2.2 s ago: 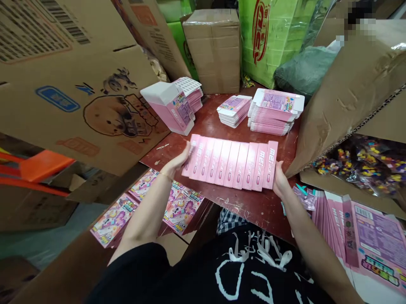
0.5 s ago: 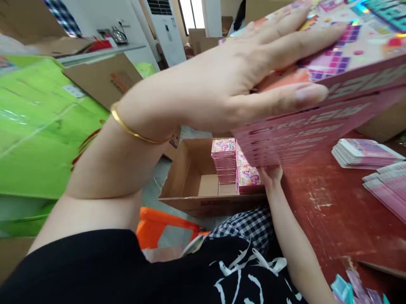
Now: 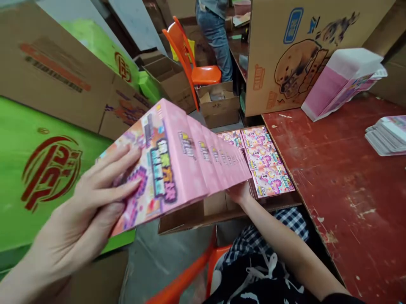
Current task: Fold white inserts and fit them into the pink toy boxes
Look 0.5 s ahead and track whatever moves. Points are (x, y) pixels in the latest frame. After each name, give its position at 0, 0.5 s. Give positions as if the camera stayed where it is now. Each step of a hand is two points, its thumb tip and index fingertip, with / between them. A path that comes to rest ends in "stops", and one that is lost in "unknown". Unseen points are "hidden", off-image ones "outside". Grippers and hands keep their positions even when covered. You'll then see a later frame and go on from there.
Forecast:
stack of pink toy boxes: (178, 160) (348, 105)

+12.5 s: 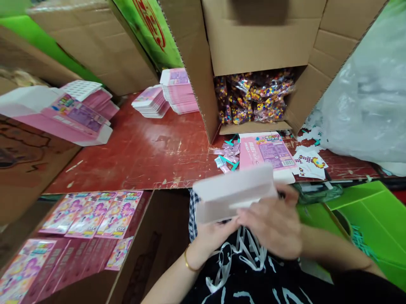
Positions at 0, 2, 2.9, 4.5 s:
single pink toy box: (235, 193) (195, 169) (191, 160) (191, 160)
white pattern card: hidden hidden (305, 160) (230, 178)
left hand: (240, 212)/(226, 192) (184, 154)/(172, 151) (219, 157)/(219, 160) (217, 167)/(226, 171)
right hand: (250, 212)/(236, 214) (242, 85)/(243, 91) (308, 159)/(320, 157) (239, 166)/(241, 164)

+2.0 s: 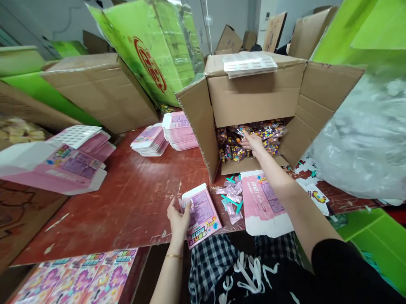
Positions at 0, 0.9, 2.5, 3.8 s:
single pink toy box: (201, 215) (197, 206) stops
clear bag of colorful beads: hidden (230, 209) (228, 207) (205, 236)
white pattern card: hidden (309, 193) (242, 231) (200, 218)
left hand: (191, 201)/(178, 197) (229, 208)/(227, 206) (228, 219)/(235, 218) (201, 222)/(199, 214)
right hand: (243, 131)/(245, 137) (311, 192)/(322, 189) (252, 218)/(252, 213) (229, 199)/(231, 200)

